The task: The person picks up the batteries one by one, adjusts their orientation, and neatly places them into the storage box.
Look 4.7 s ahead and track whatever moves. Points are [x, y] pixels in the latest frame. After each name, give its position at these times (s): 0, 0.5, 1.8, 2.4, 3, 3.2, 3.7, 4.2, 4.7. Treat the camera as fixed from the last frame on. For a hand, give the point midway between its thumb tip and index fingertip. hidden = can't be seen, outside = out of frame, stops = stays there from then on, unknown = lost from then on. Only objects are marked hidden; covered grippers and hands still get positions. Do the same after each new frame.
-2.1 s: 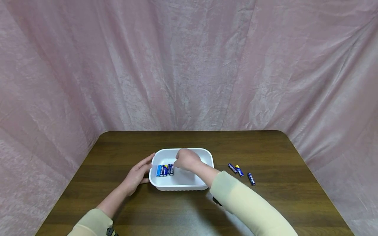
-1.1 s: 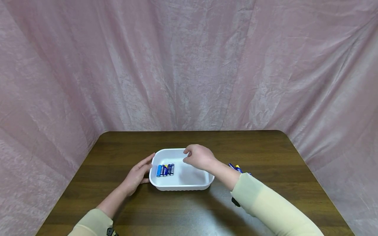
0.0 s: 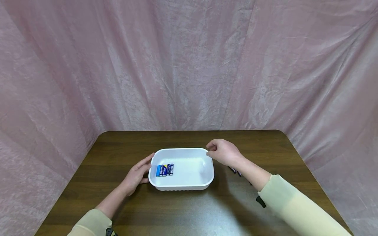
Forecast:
right hand: [205, 150] [220, 151] [244, 159] [248, 166] [247, 174] [247, 175] [249, 177] [249, 178] [249, 172]

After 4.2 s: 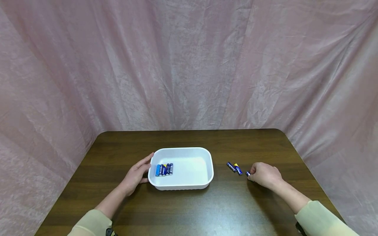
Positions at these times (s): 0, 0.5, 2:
dark blue battery: [250, 176] [250, 171] [238, 154]
right hand: [248, 177] [248, 171] [234, 153]

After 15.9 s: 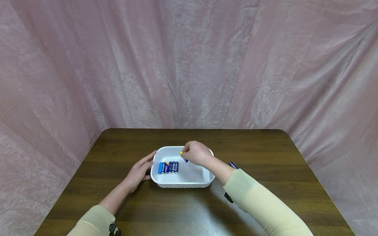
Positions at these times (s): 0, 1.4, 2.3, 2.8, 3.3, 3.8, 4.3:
blue and yellow battery: [184, 157] [181, 168] stops
right hand: [181, 155] [181, 165] [180, 166] [182, 164] [182, 159] [188, 152] [200, 148]

